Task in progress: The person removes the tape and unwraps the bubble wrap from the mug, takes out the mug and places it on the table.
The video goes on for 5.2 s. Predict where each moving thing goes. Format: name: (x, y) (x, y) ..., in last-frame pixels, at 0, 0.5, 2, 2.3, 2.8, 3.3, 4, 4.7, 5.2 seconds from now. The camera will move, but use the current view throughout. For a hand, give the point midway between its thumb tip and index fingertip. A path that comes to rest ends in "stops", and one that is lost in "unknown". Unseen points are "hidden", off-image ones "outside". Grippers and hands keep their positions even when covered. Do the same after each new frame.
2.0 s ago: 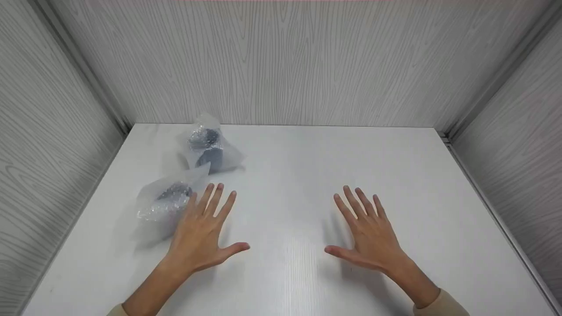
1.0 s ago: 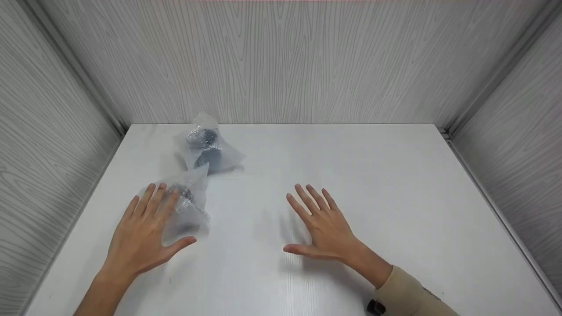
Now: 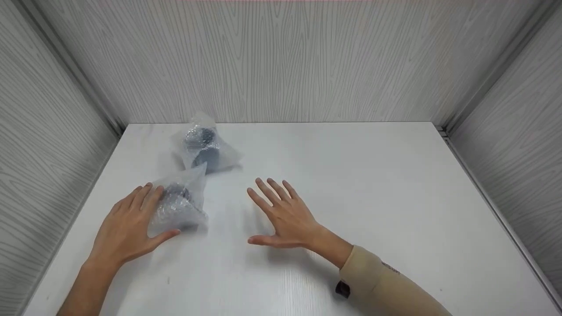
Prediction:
bubble-wrapped mug: (175, 205) (176, 204) (194, 205) (198, 207) (208, 207) (213, 207) (218, 207) (226, 207) (232, 207)
left hand: (167, 205) (167, 202) (185, 206) (190, 206) (200, 208) (208, 209) (213, 210) (221, 209) (226, 209)
right hand: (245, 209) (237, 207) (222, 207) (220, 208) unknown

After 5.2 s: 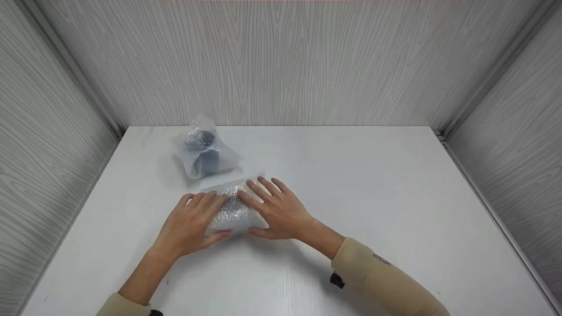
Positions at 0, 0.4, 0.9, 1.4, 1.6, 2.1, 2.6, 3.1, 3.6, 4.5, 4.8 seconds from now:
bubble-wrapped mug: (232, 209) (238, 209) (246, 209) (254, 208) (256, 209) (263, 208) (267, 208) (274, 208) (279, 208) (291, 206) (294, 207)
left hand: (226, 211) (230, 212) (238, 212) (244, 212) (247, 211) (254, 211) (258, 212) (264, 212) (269, 212) (281, 211) (283, 211)
right hand: (241, 206) (247, 207) (255, 208) (263, 208) (265, 208) (272, 209) (276, 208) (283, 208) (288, 209) (300, 206) (304, 204)

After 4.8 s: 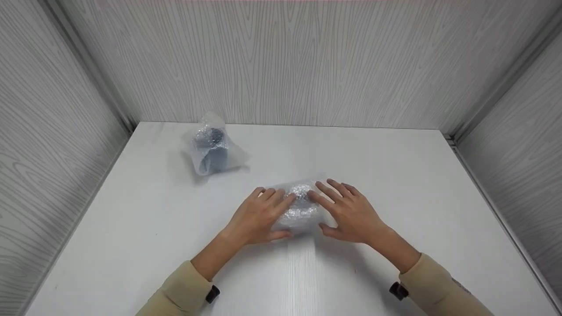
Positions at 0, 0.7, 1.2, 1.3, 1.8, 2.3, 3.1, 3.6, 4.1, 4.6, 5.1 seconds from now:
right hand: (311, 204) (314, 206) (316, 210) (315, 210) (317, 206) (319, 199) (322, 194) (328, 198) (327, 206) (319, 209) (314, 210)

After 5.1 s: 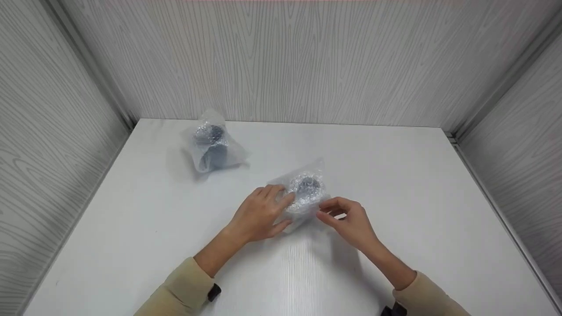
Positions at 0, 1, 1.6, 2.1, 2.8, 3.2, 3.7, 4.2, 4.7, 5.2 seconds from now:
right hand: (314, 208) (308, 207) (309, 208) (308, 209) (307, 210) (306, 211) (306, 211) (310, 209) (321, 201) (323, 193)

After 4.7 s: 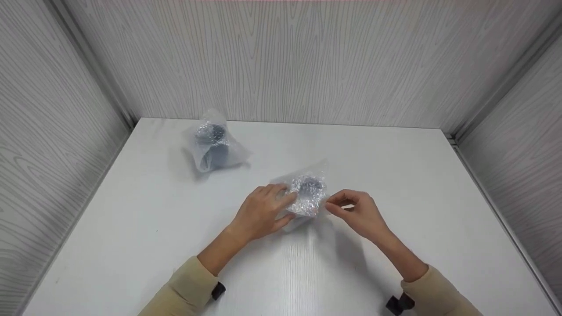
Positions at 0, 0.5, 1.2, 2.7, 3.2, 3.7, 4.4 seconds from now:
left hand: (292, 202) (291, 202) (291, 202) (285, 188) (276, 171) (272, 159) (264, 145)

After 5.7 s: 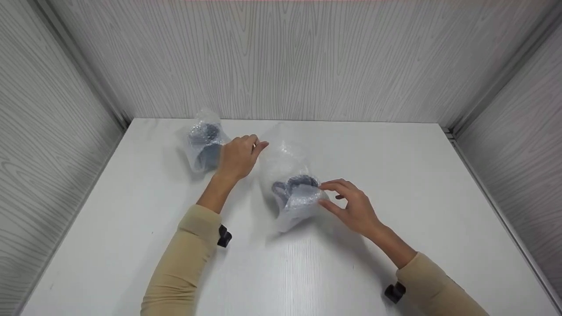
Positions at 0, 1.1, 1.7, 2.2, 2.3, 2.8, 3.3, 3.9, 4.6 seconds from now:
left hand: (259, 144) (256, 165) (277, 184) (282, 189) stops

